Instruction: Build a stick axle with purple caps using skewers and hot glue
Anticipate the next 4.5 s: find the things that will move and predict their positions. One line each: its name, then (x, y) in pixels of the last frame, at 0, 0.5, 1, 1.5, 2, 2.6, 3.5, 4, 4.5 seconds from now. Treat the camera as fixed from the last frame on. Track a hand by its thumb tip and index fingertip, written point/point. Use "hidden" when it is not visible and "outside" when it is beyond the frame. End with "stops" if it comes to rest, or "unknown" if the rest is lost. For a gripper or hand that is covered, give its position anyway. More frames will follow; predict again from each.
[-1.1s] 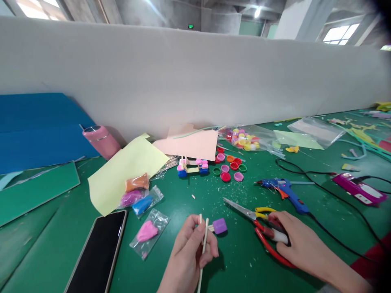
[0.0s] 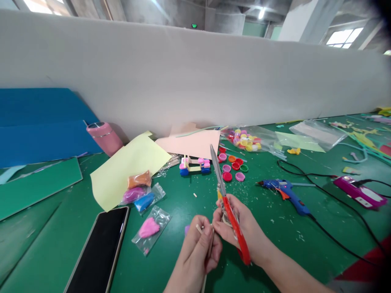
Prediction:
scissors with red and yellow handles: (227, 203) (232, 221) (228, 230) (228, 232) (230, 237) (230, 237) (232, 232) (239, 218) (238, 215)
wooden skewer sticks: (208, 251) (195, 229) (174, 244) (170, 247) (167, 252) (167, 250) (171, 248) (176, 246) (189, 225)
left hand: (209, 223)/(210, 238) (200, 220)/(207, 234) (201, 225)/(206, 229) (196, 228)/(204, 242) (192, 235)/(202, 246) (192, 234)/(199, 249) (193, 229)/(201, 240) (201, 230)/(209, 234) (194, 218)/(204, 224)
right hand: (206, 227)/(216, 209) (232, 249)/(232, 228) (241, 262)/(226, 226) (238, 268)/(226, 230) (235, 266)/(235, 245) (235, 260)/(235, 245) (234, 259)/(239, 239) (230, 232)/(241, 228) (232, 234)/(237, 224)

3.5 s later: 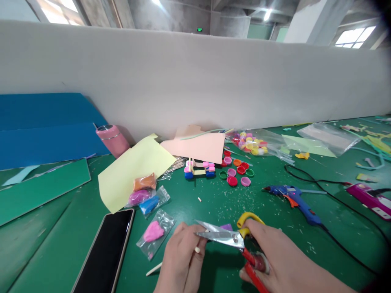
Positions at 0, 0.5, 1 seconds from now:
scissors with red and yellow handles: (239, 242) (246, 227) (246, 224)
wooden skewer sticks: (177, 256) (181, 254) (195, 232)
left hand: (199, 237)/(207, 249) (207, 238)/(215, 243) (201, 225)/(210, 231)
right hand: (241, 270)/(246, 249) (237, 240)/(248, 236) (239, 243)/(244, 232)

